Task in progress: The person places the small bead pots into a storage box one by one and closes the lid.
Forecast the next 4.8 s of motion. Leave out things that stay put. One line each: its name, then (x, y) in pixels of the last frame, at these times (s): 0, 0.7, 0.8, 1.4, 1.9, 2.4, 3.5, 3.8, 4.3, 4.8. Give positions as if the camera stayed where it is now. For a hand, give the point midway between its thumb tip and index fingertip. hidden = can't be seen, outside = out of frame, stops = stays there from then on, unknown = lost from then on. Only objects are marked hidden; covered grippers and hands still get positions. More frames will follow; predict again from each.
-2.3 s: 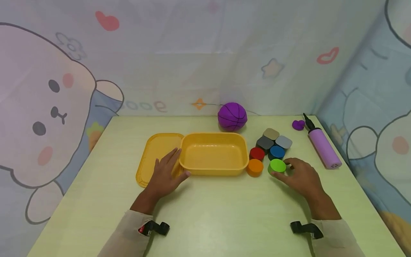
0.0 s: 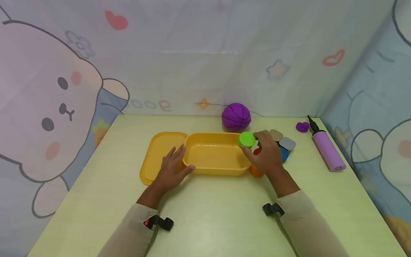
green round bead pot: (247, 140) (222, 148) (220, 150) (213, 150) (205, 149) (198, 148) stops
right hand: (243, 141) (220, 150) (219, 152) (212, 152) (204, 151) (198, 149) (200, 145) (202, 146) (218, 141) (235, 140)

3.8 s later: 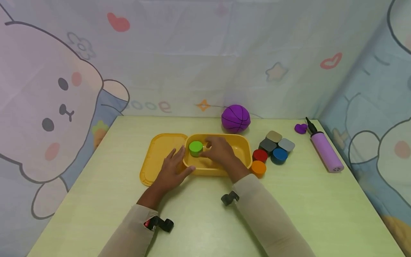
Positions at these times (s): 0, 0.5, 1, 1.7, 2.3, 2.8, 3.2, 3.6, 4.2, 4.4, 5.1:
red round bead pot: (260, 156) (260, 156) (260, 156) (260, 156) (260, 156) (260, 156) (260, 156) (260, 156) (259, 155) (259, 154) (262, 146)
right hand: (202, 147) (218, 142) (234, 140) (253, 144) (258, 149) (257, 151) (256, 151) (256, 153) (256, 154) (255, 153) (257, 147)

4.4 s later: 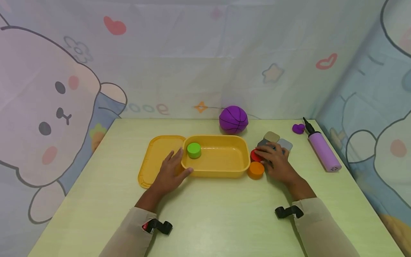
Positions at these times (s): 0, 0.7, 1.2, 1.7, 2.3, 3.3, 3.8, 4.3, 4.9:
red round bead pot: (256, 155) (259, 147) (259, 143) (248, 142) (231, 145) (213, 153) (203, 157) (200, 162) (195, 162)
right hand: (253, 154) (255, 148) (255, 144) (245, 143) (229, 146) (211, 153) (201, 157) stops

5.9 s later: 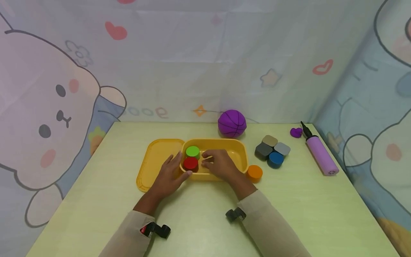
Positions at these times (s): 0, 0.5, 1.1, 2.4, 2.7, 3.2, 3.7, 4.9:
orange round bead pot: (254, 173) (254, 173) (254, 173) (254, 173) (255, 173) (255, 173) (256, 172) (263, 157)
right hand: (200, 158) (213, 154) (228, 153) (250, 165) (249, 168) (248, 170) (249, 168) (258, 155)

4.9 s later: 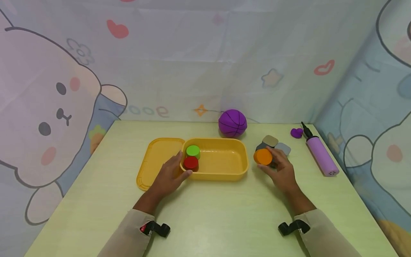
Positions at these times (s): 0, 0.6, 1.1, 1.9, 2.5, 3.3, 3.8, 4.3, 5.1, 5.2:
orange round bead pot: (263, 157) (258, 150) (244, 148) (224, 147) (214, 151) (212, 153) (207, 152) stops
right hand: (258, 155) (254, 148) (240, 148) (222, 146) (211, 150) (210, 154) (211, 152) (213, 152) (238, 141) (243, 142)

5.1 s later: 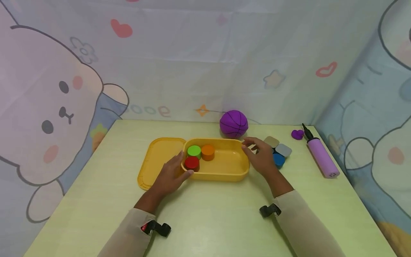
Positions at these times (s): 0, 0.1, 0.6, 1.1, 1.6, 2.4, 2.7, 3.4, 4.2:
right hand: (240, 142) (244, 143) (259, 146) (269, 152) (274, 156) (273, 160) stops

